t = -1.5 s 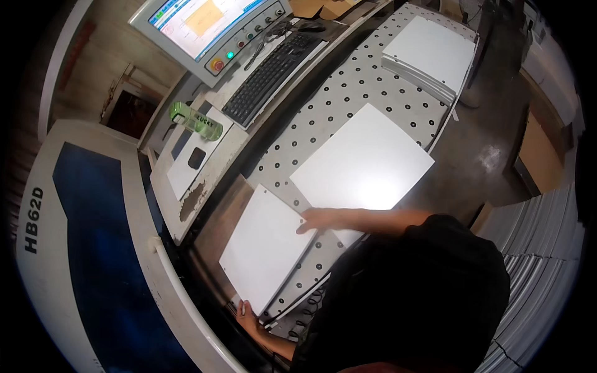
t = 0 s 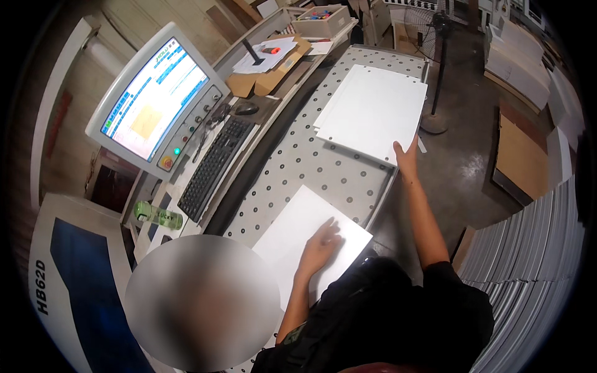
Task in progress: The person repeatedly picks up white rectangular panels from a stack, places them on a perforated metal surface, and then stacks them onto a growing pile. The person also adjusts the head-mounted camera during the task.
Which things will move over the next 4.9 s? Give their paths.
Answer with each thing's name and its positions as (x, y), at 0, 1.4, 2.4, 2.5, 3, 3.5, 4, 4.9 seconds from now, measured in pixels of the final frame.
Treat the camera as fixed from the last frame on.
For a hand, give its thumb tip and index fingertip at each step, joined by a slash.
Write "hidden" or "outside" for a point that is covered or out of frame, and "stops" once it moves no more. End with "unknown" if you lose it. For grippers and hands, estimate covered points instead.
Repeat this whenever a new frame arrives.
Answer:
plain white panel: (308, 242) (303, 248) (299, 249) (298, 249) (260, 285) (205, 338) (199, 330) (195, 329)
left hand: (340, 236)/(332, 219) (235, 333)/(217, 336) (289, 285)/(269, 279) (288, 284)/(270, 279) (240, 309)/(232, 307) (228, 325)/(213, 329) (215, 324)/(204, 322) (207, 325)/(198, 322)
right hand: (396, 141)/(414, 131) (322, 211)/(318, 196) (335, 213)/(335, 197) (334, 213)/(335, 197) (292, 251)/(293, 242) (268, 298)/(260, 295) stops

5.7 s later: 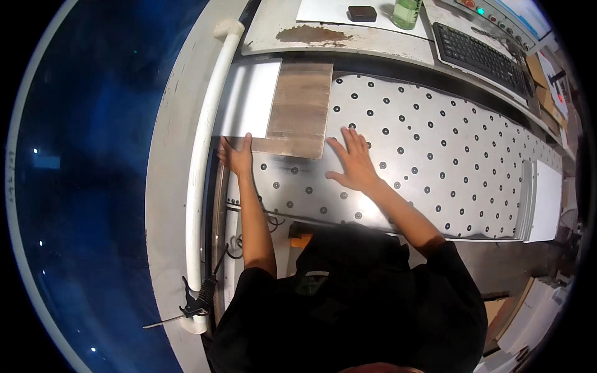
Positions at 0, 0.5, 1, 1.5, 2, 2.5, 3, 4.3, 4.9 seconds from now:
plain white panel: (246, 98) (242, 98) (232, 100) (236, 100) (238, 97) (238, 99) (251, 96) (225, 101) (225, 101)
left hand: (250, 136)/(220, 137) (249, 140)/(218, 138) (242, 141)/(215, 140) (244, 142)/(217, 142) (244, 141)/(217, 141) (246, 140)/(219, 141) (252, 136)/(223, 137) (255, 170)/(240, 161) (456, 196)/(452, 171)
right hand: (331, 171)/(333, 139) (315, 164)/(314, 138) (295, 155)/(296, 122) (262, 140)/(260, 111) (262, 139)/(261, 111) (263, 139)/(262, 112) (267, 137)/(266, 112) (366, 255)/(367, 237) (430, 290)/(435, 277)

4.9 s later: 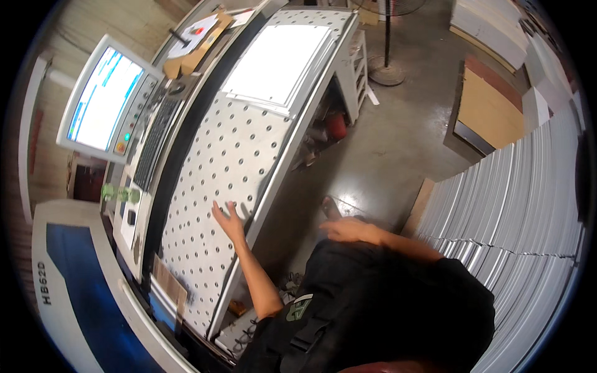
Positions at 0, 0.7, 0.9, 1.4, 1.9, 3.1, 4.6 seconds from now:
stack of white panels: (277, 65) (285, 59) (287, 58) (287, 50) (286, 44) (303, 60) (281, 44)
left hand: (229, 203)/(213, 202) (242, 94)/(242, 100) (242, 95)/(238, 103) (235, 105)/(239, 113) (241, 102)/(240, 112) (257, 70)/(259, 81) (237, 56)/(216, 57)
right hand: (332, 236)/(322, 226) (349, 133)/(346, 127) (341, 84)/(339, 81) (302, 44)/(308, 52) (312, 44)/(313, 49) (361, 64)/(362, 77) (353, 33)/(358, 28)

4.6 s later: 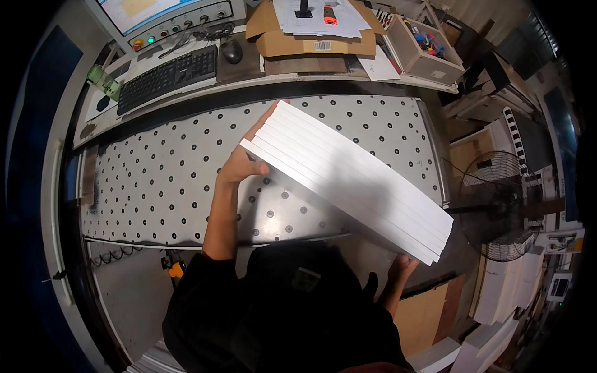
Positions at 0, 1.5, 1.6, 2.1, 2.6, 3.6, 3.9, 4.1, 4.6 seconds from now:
right hand: (400, 251)/(417, 238) (409, 260)/(413, 242) (408, 255)/(413, 241) (402, 255)/(415, 242) (397, 257)/(413, 242) (390, 254)/(406, 240) (377, 244)/(390, 230) (371, 243)/(385, 222) (377, 248)/(408, 208)

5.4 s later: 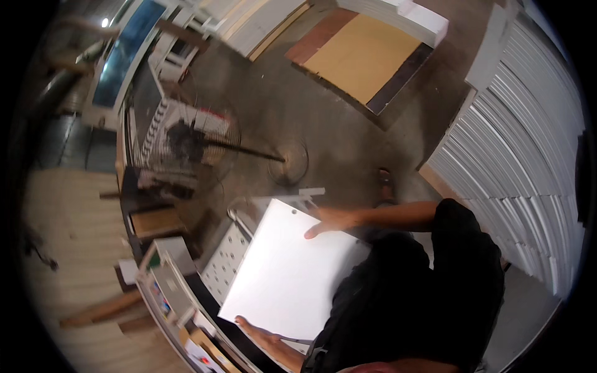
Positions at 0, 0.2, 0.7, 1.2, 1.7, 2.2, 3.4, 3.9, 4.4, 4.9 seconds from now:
stack of white panels: (289, 270) (303, 224) (323, 105) (329, 40) (357, 10) outside (425, 21) (425, 32) (424, 24) (420, 21)
left hand: (241, 319)/(243, 318) (243, 264)/(242, 263) (255, 112)/(265, 122) (276, 31)/(289, 37) outside/(311, 11) outside (409, 3)/(405, 11) (402, 1)/(397, 6) (390, 19)/(396, 26) (388, 17)/(393, 23)
right hand: (308, 240)/(306, 221) (322, 187)/(322, 183) (354, 76)/(358, 81) (366, 29)/(380, 40) (392, 1)/(397, 15) outside (447, 31)/(446, 41) (446, 31)/(446, 42) (449, 27)/(448, 35) (446, 25)/(444, 32)

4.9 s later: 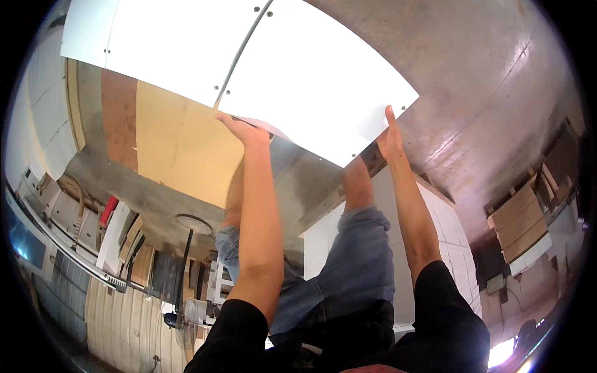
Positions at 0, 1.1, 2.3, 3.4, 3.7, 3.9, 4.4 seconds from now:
stack of white panels: (315, 79) (317, 85) (320, 66) (340, 62) (341, 63) (338, 65) (351, 55)
left hand: (216, 118)/(233, 97) (289, 130)/(303, 120) (232, 100)/(246, 85) (308, 130)/(326, 130) (306, 123)/(324, 125) (308, 130)/(323, 130) (346, 144)/(350, 134)
right hand: (390, 107)/(377, 103) (443, 77)/(429, 72) outside (396, 32)/(390, 37) (394, 30)/(390, 36) (389, 36)/(384, 36) (448, 76)/(418, 74)

